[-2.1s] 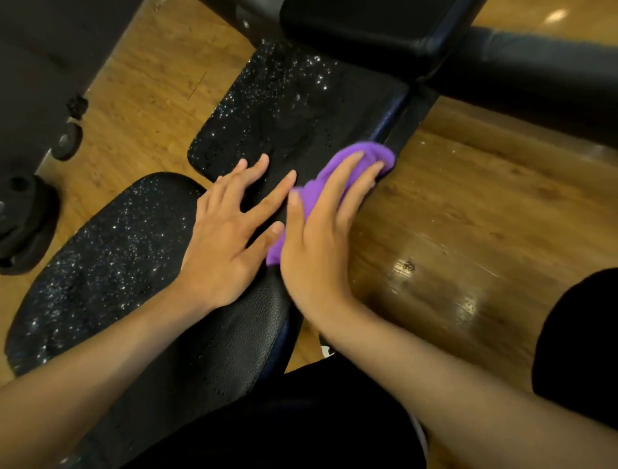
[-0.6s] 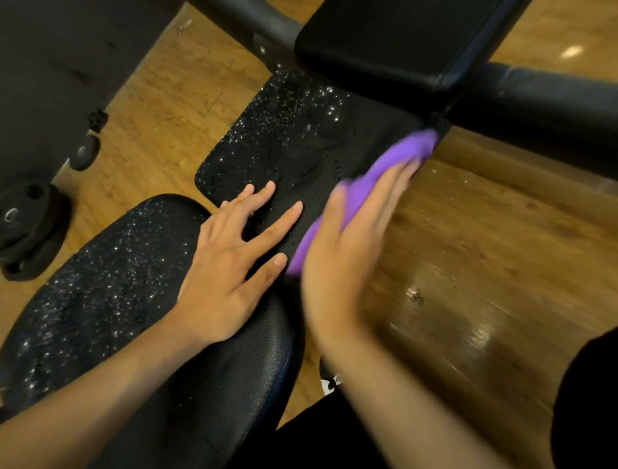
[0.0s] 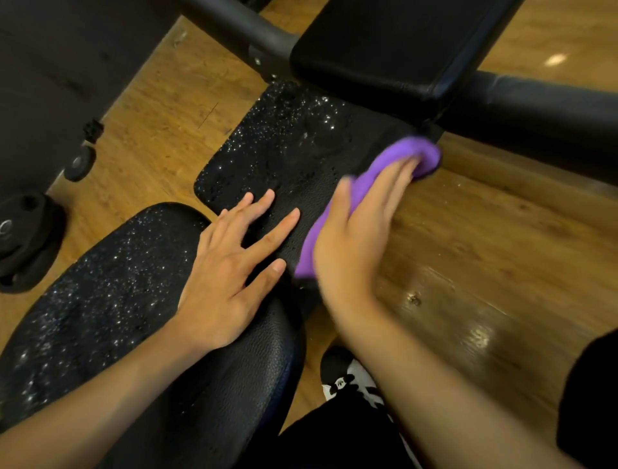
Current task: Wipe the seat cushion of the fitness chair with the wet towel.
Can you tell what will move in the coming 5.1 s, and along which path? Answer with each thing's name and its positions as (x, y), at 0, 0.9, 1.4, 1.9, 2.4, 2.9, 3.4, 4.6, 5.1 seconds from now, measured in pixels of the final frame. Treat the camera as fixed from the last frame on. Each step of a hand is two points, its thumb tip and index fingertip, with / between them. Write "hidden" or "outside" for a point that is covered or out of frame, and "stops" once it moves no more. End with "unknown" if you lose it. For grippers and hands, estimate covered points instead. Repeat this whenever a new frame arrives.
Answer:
purple towel: (363, 193) (387, 165) (404, 139) (371, 185) (340, 232) (377, 187) (395, 155) (408, 141) (388, 171)
right hand: (348, 182)/(406, 159) (376, 148)/(435, 131) (392, 122)/(447, 111) (351, 184)/(404, 157) (314, 229)/(377, 204) (356, 173)/(416, 150) (385, 136)/(440, 116) (395, 123)/(452, 105) (368, 164)/(426, 148)

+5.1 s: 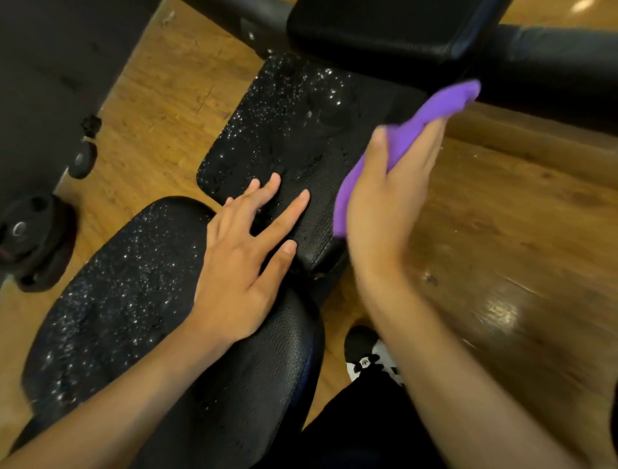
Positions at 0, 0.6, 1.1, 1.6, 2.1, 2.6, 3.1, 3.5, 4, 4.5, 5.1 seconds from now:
purple towel: (399, 145) (354, 203) (379, 164) (379, 122) (374, 119) (347, 106) (324, 81) (318, 94) (314, 91) (350, 103) (391, 76)
left hand: (290, 236)/(300, 190) (286, 238)/(296, 193) (282, 240)/(295, 197) (287, 237)/(302, 193) (288, 230)/(298, 182) (302, 215)/(296, 168) (303, 218)/(290, 167) (308, 230)/(283, 179) (310, 228)/(284, 174) (312, 225)/(285, 172) (307, 217)/(281, 162)
right hand: (377, 138)/(440, 116) (334, 193)/(381, 158) (390, 173)/(380, 145) (376, 101)/(347, 71) (376, 137)/(328, 95) (354, 151)/(303, 116) (310, 105)/(290, 55) (312, 112)/(297, 53) (300, 101)/(299, 46) (343, 111)/(340, 61) (291, 90)/(306, 37)

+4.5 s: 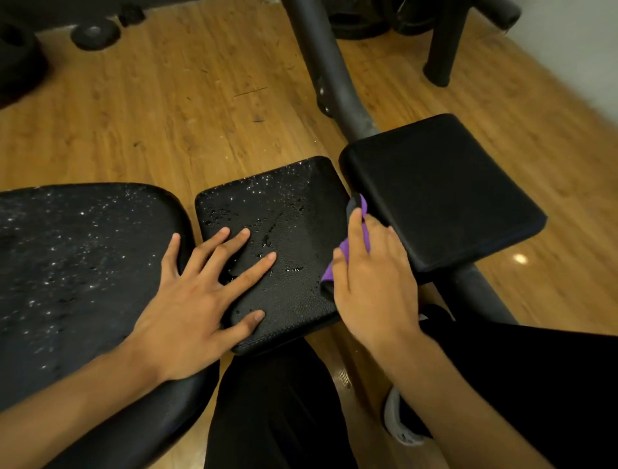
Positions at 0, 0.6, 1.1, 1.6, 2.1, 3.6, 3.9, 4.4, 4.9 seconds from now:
purple towel: (348, 244) (384, 242) (334, 173) (331, 169) (324, 175) (366, 220) (355, 203) (326, 220) (337, 232)
left hand: (260, 312)/(270, 253) (261, 304)/(272, 246) (262, 303)/(273, 244) (259, 299)/(267, 241) (257, 300)/(263, 242) (258, 308)/(263, 248) stops
right hand: (339, 248)/(361, 210) (318, 196)/(353, 168) (310, 174)/(339, 144) (305, 169)/(337, 141) (301, 186)/(330, 149) (343, 229)/(352, 196) (328, 207)/(340, 165) (323, 248)/(316, 203) (330, 252)/(339, 217)

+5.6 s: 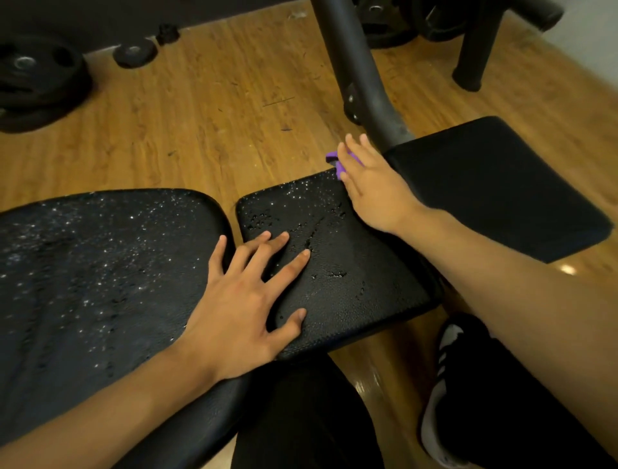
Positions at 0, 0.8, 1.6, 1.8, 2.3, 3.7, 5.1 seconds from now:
purple towel: (343, 164) (374, 235) (364, 227) (337, 184) (317, 182) (323, 198) (328, 169)
left hand: (302, 308)/(305, 250) (305, 313)/(305, 255) (244, 330)/(230, 274) (247, 323)/(228, 262) stops
right hand: (348, 172)/(348, 142) (371, 262)/(368, 216) (351, 260)/(348, 213) (341, 194)/(335, 156) (308, 196)/(301, 166) (310, 212)/(318, 176) (321, 172)/(330, 140)

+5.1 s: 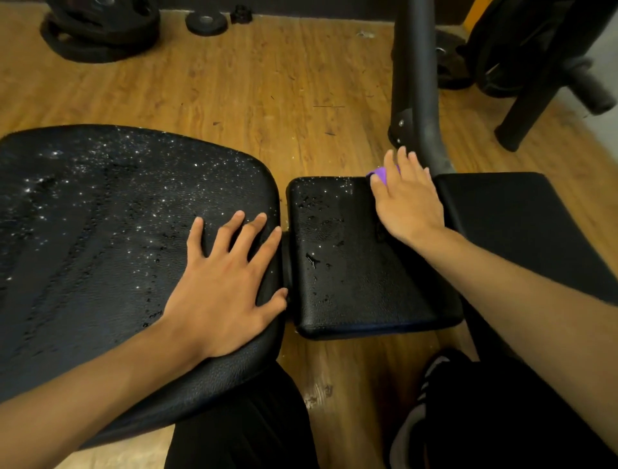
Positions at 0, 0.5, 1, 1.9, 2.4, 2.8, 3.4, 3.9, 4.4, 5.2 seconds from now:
purple towel: (383, 178) (384, 184) (370, 179) (333, 185) (324, 191) (340, 222) (289, 176) (290, 205) (289, 242) (305, 286)
left hand: (284, 290)/(272, 234) (283, 288)/(270, 235) (285, 287)/(270, 233) (289, 285)/(276, 229) (289, 282)/(271, 222) (290, 283)/(273, 222) (281, 272)/(262, 218) (271, 272)/(253, 221) (266, 271)/(250, 222) (266, 270)/(250, 223)
right hand: (377, 178)/(392, 153) (377, 188)/(392, 159) (347, 169)/(364, 146) (321, 189)/(332, 158) (306, 200)/(322, 162) (327, 235)/(339, 200) (291, 182)/(290, 155) (292, 227)/(289, 178) (293, 264)/(286, 216) (305, 293)/(294, 276)

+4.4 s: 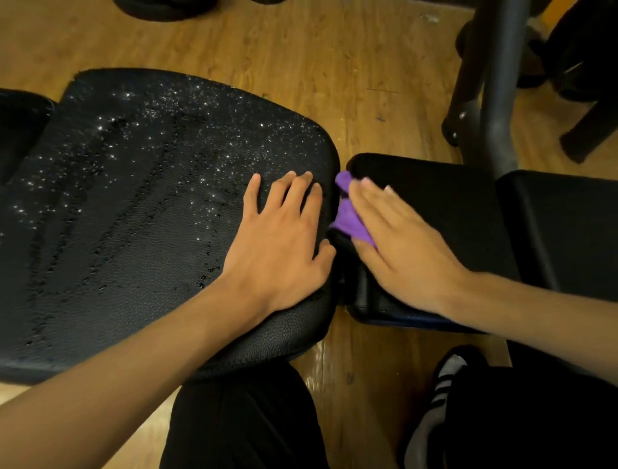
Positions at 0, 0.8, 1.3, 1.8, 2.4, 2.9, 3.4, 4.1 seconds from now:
purple towel: (351, 213) (360, 262) (369, 239) (357, 249) (360, 215) (351, 192) (344, 228) (365, 159)
right hand: (354, 236)/(351, 185) (362, 269)/(349, 250) (371, 244)/(354, 231) (362, 256)/(348, 230) (365, 230)/(376, 183) (353, 207)/(368, 153) (346, 247)/(353, 190) (365, 175)/(384, 133)

